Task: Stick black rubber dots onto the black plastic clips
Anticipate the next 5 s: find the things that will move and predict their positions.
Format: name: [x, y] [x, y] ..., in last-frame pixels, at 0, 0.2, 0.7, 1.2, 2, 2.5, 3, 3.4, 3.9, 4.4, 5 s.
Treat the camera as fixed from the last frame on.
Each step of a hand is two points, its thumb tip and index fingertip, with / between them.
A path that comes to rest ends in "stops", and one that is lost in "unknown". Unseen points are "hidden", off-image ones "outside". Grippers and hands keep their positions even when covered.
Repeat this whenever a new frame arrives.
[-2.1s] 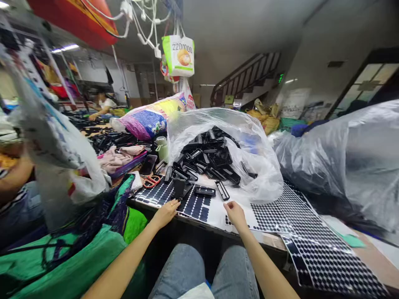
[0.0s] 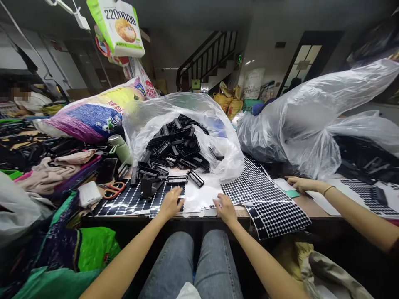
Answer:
black plastic clip: [178, 179] [179, 177] [182, 192] [193, 209] [166, 201] [168, 199] [186, 200] [194, 202] [196, 203] stops
left hand: [183, 196]/[183, 188] [176, 183]/[179, 180] [179, 186]/[180, 190] [191, 201]/[194, 204] [165, 194]/[168, 196] [163, 194]/[167, 196] [184, 191]/[186, 194] [192, 193]/[194, 197] [195, 193]/[197, 199] stops
right hand: [216, 198]/[216, 196] [220, 197]/[218, 197] [215, 202]/[216, 204] [199, 201]/[200, 204] [185, 194]/[187, 193] [182, 196]/[180, 198] [186, 193]/[192, 189] [194, 195]/[200, 193] [196, 196]/[202, 195] [198, 198]/[202, 196] [197, 198]/[201, 198]

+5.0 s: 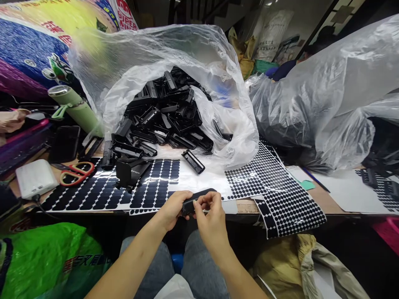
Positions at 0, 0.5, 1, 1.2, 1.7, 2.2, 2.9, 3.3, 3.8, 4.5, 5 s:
black plastic clip: [197, 200] [160, 180] [167, 167] [178, 173] [187, 179] [191, 185] [143, 179] [143, 177] [123, 190] [163, 179] [165, 179]
black plastic clip: [193, 161] [191, 162] [186, 170] [190, 177] [191, 190] [191, 200] [153, 189] [155, 188] [148, 195] [172, 199] [174, 201]
black oblong rubber pad: hidden hidden hidden hidden hidden hidden hidden hidden [175, 188] [188, 188] hidden
left hand: [195, 194]/[194, 201] [153, 174]/[155, 175] [164, 163]/[165, 165] [186, 180]/[182, 177] [189, 185]/[187, 182] [191, 192]/[192, 188] [148, 186]/[145, 184] [147, 188]/[145, 184] [127, 198]/[126, 195] [159, 191]/[163, 184] [163, 190]/[166, 184]
right hand: [197, 201]/[202, 201] [196, 172]/[197, 169] [193, 177]/[191, 179] [192, 186]/[192, 188] [225, 196]/[224, 199] [203, 194]/[201, 199] [175, 183]/[178, 179] [175, 183]/[174, 181] [180, 186]/[186, 188] [191, 189]/[203, 181] [191, 191]/[204, 184]

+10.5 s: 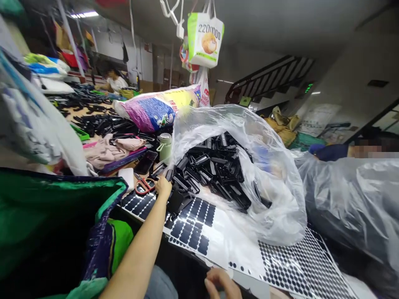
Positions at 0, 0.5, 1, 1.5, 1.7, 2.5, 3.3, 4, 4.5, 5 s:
black plastic clip: [168, 175] [165, 173] [214, 244] [210, 243] [210, 243] [202, 238] [207, 239] [207, 242] [60, 238] hidden
left hand: [170, 181]/[168, 179] [172, 183]/[163, 177] [214, 255]/[214, 238] [211, 253]/[214, 239] [211, 252]/[214, 239] [202, 244]/[203, 233] [213, 247]/[216, 234] [216, 250]/[217, 236] [109, 233]/[72, 211] unknown
right hand: [210, 272]/[211, 276] [235, 229]/[233, 231] [241, 259]/[240, 262] [220, 242]/[218, 246] [219, 243]/[217, 247] [215, 222]/[217, 221] [215, 238]/[216, 244] [214, 241]/[216, 246] [207, 238]/[212, 232] [233, 241]/[235, 241]

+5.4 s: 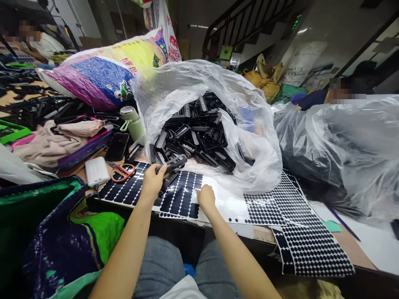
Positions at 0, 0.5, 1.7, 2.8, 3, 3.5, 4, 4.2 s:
black plastic clip: [173, 164] [176, 192] [188, 208] [195, 206] [197, 206] [196, 209] hidden hidden
left hand: [166, 163]/[165, 166] [164, 193]/[167, 188] [177, 204]/[182, 200] [186, 203]/[190, 199] [188, 204]/[192, 200] [191, 205]/[195, 201] unknown
right hand: [199, 189]/[199, 189] [201, 187]/[200, 190] [204, 204]/[208, 208] [222, 216]/[223, 219] [218, 207]/[218, 212] [206, 207]/[205, 211] [194, 209]/[200, 202] [196, 211]/[201, 205]

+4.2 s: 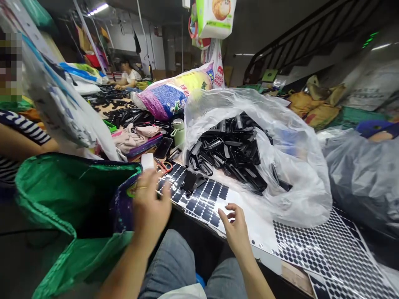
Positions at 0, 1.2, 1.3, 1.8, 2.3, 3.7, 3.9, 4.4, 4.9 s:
black plastic clip: [205, 168] [205, 198] [208, 201] [214, 208] [214, 209] [217, 211] [218, 209] [219, 214] [220, 213]
black oblong rubber pad: hidden [226, 191] [225, 195] [228, 207] [229, 209] hidden hidden hidden hidden
left hand: [171, 180]/[167, 169] [198, 188]/[201, 188] [200, 189]/[204, 190] [206, 194]/[211, 196] [208, 195]/[212, 196] [217, 198]/[220, 199] [222, 200]/[222, 200] [221, 200]/[221, 201] [223, 204]/[223, 203]
right hand: [222, 210]/[226, 208] [230, 193]/[229, 197] [231, 196]/[231, 201] [235, 206]/[237, 212] [236, 207]/[238, 215] [239, 208]/[240, 214] [242, 208]/[244, 210] [265, 241]/[264, 244] [266, 223]/[266, 224]

